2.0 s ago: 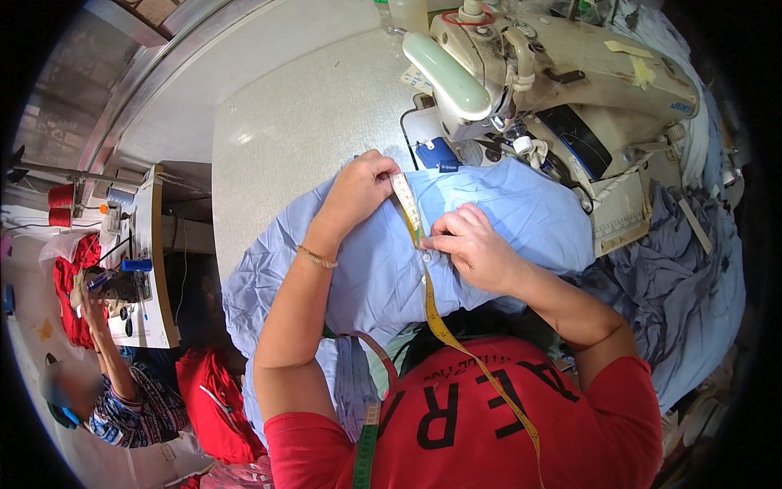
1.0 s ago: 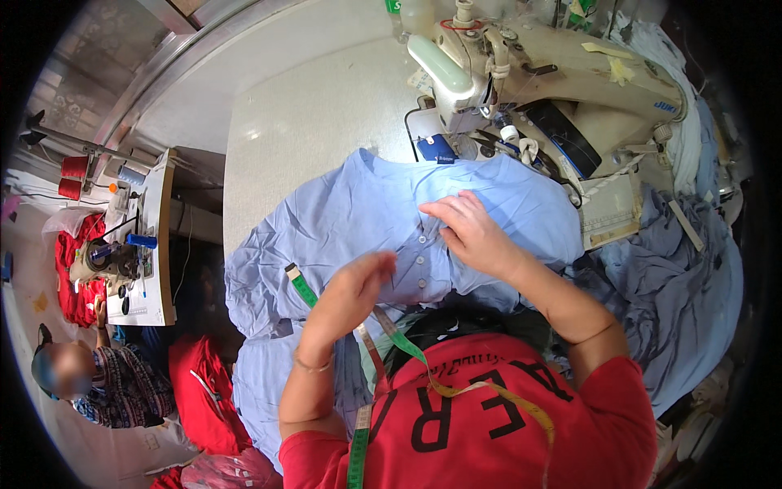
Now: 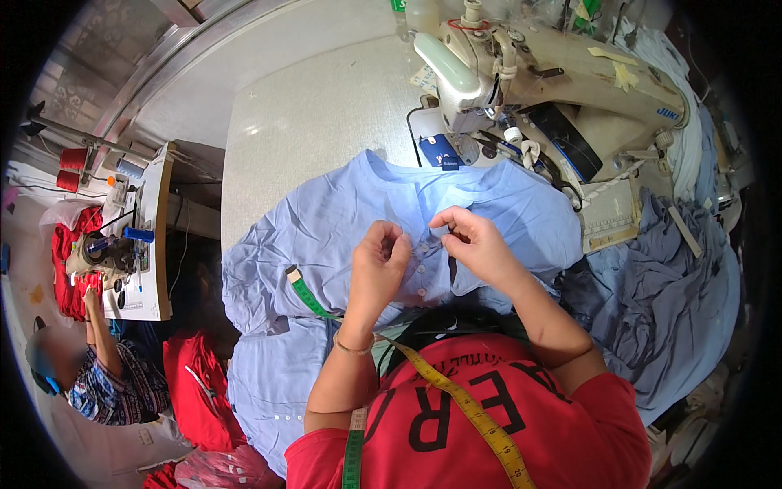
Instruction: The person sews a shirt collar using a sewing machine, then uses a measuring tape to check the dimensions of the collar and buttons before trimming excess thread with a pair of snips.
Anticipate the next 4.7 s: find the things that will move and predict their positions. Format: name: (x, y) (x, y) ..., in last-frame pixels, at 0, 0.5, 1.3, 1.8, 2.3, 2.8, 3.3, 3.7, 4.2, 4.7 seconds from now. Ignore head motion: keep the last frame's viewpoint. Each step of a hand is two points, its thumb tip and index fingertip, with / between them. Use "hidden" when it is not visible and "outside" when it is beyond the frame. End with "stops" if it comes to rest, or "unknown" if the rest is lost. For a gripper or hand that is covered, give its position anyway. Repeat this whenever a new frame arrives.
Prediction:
light blue button shirt: (413, 226) (414, 226) (415, 228) (413, 229) (376, 233) (402, 253) (356, 287) (366, 293) (371, 295) (373, 299)
left hand: (406, 238)/(401, 240) (408, 237)/(404, 236) (407, 237)/(404, 240) (406, 241)/(402, 243) (413, 256)/(410, 230) (400, 225)/(391, 189) (393, 269)/(419, 211) (407, 246)/(404, 244) (409, 263)/(411, 258) (407, 262)/(411, 260)
right hand: (445, 240)/(433, 230) (436, 245)/(433, 225) (438, 245)/(436, 209) (438, 247)/(437, 209) (409, 259)/(428, 211) (424, 230)/(422, 194) (413, 254)/(390, 194) (417, 249)/(402, 197) (416, 249)/(403, 214) (414, 264)/(401, 222)

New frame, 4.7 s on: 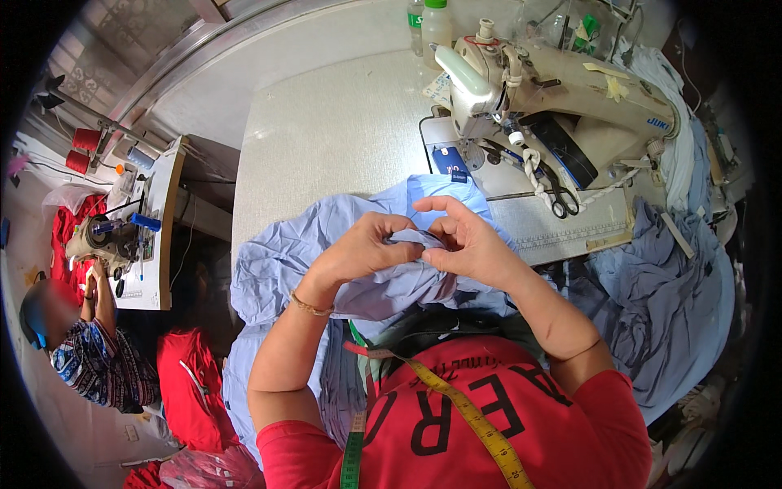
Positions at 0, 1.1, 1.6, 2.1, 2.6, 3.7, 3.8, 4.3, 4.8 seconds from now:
light blue button shirt: (385, 286) (384, 281) (363, 251) (361, 253) (418, 247) (379, 194) (355, 173) (349, 185) (353, 182)
left hand: (418, 252)/(421, 252) (404, 255)/(413, 238) (420, 252)/(402, 225) (420, 247)/(406, 218) (415, 253)/(404, 227) (364, 148)/(386, 112) (401, 193)/(412, 165) (431, 216)/(435, 213) (434, 213)/(438, 218)
right hand: (425, 253)/(414, 215) (426, 255)/(414, 222) (443, 246)/(430, 219) (437, 256)/(441, 238) (434, 258)/(435, 241) (446, 198)/(441, 206) (454, 200)/(449, 207) (440, 228)/(423, 210) (522, 176)/(513, 160)

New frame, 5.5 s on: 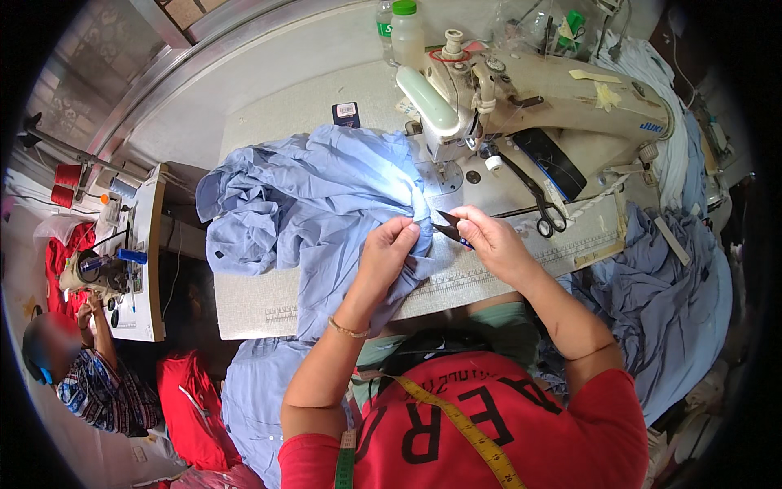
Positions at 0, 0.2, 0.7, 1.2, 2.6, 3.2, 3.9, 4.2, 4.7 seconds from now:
thread snips: (455, 229) (451, 232) (450, 230) (445, 232) (431, 233) (442, 233) (458, 218) (439, 236) (440, 237)
right hand: (457, 229)/(452, 218) (447, 242)/(450, 228) (446, 244)/(453, 227) (444, 246)/(447, 228) (435, 242)/(439, 230) (428, 241)/(432, 230) (435, 232)/(436, 229) (425, 252)/(433, 236) (426, 250)/(432, 236)

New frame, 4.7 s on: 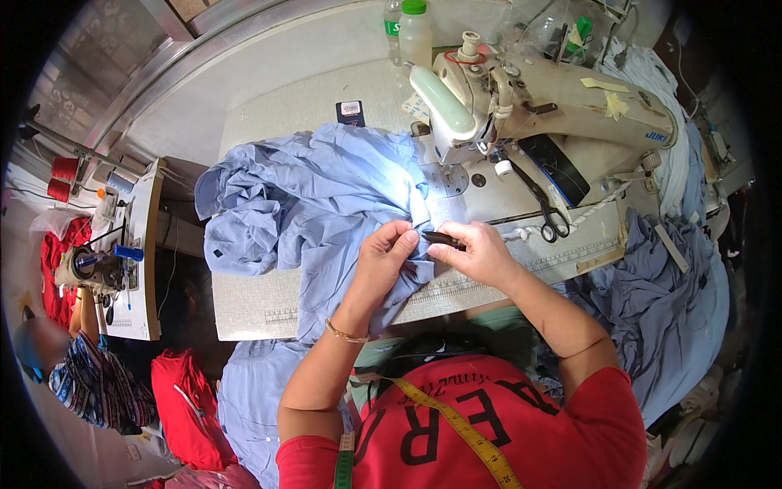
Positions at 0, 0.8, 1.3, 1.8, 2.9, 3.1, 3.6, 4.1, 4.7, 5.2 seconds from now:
thread snips: (445, 240) (454, 230) (447, 233) (446, 234) (434, 235) (433, 233) (425, 229) (422, 227) (424, 226) (491, 245)
left hand: (416, 234)/(421, 235) (414, 231)/(420, 229) (416, 233)/(421, 231) (415, 233)/(421, 233) (412, 235)/(417, 238) (411, 235)/(414, 241) (403, 226)/(401, 233) (402, 221)/(403, 226) (399, 218)/(395, 234) (390, 211)/(382, 228)
right hand: (431, 252)/(436, 239) (441, 246)/(447, 224) (441, 246)/(450, 230) (441, 245)/(452, 231) (435, 245)/(442, 232) (435, 247)/(445, 234) (426, 244)/(431, 224) (425, 242)/(433, 228) (422, 243)/(429, 224) (545, 230)/(570, 212)

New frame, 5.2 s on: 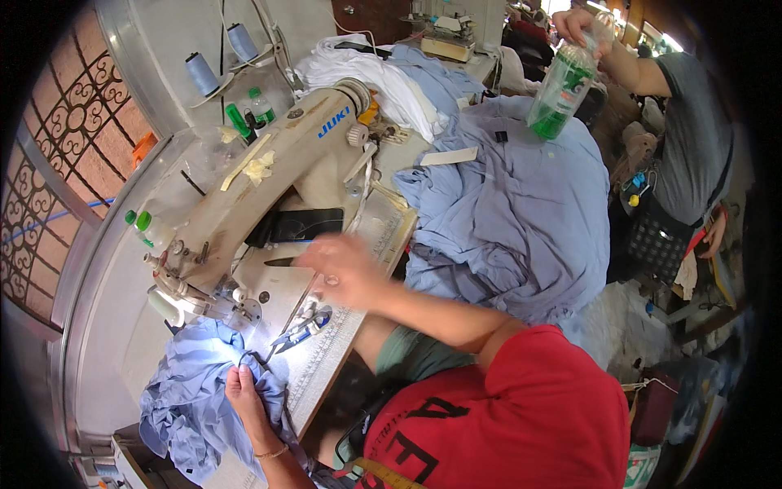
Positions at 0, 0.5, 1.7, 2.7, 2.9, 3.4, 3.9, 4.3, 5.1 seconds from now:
light blue button shirt: (203, 391) (207, 393) (223, 387) (223, 387) (223, 387) (223, 387) (223, 387) (218, 396) (214, 398)
thread snips: (297, 334) (297, 334) (297, 334) (297, 334) (297, 334) (297, 334) (288, 338) (288, 327) (268, 362)
green soda bottle in a clear plastic bag: (561, 93) (612, 138) (243, 376) (137, 269) (140, 260) stops
left hand: (243, 365)/(249, 379) (245, 362)/(251, 377) (290, 395)/(216, 371) (142, 252)/(112, 263) (148, 246)/(117, 255) (175, 343)/(165, 335) (286, 388)/(262, 387) (276, 356)/(265, 361) (266, 376)/(274, 373)
right hand: (322, 285)/(318, 258) (595, 123)/(633, 117) (275, 410)/(224, 340) (326, 386)/(306, 380) (328, 385)/(307, 381) (318, 381)/(302, 379) (313, 332)/(292, 323) (311, 326)/(299, 321) (283, 364)/(269, 355)

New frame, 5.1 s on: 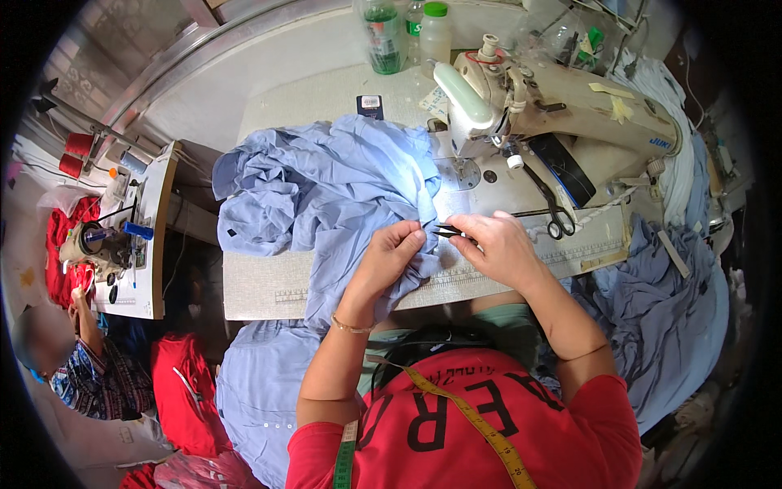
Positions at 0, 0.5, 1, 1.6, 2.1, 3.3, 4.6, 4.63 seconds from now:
right hand: (456, 243)/(452, 224) (452, 243)/(450, 228) (455, 246)/(453, 229) (452, 246)/(450, 230) (447, 248)/(443, 230) (438, 236)/(447, 232) (437, 247)/(448, 231) (437, 246)/(448, 230)

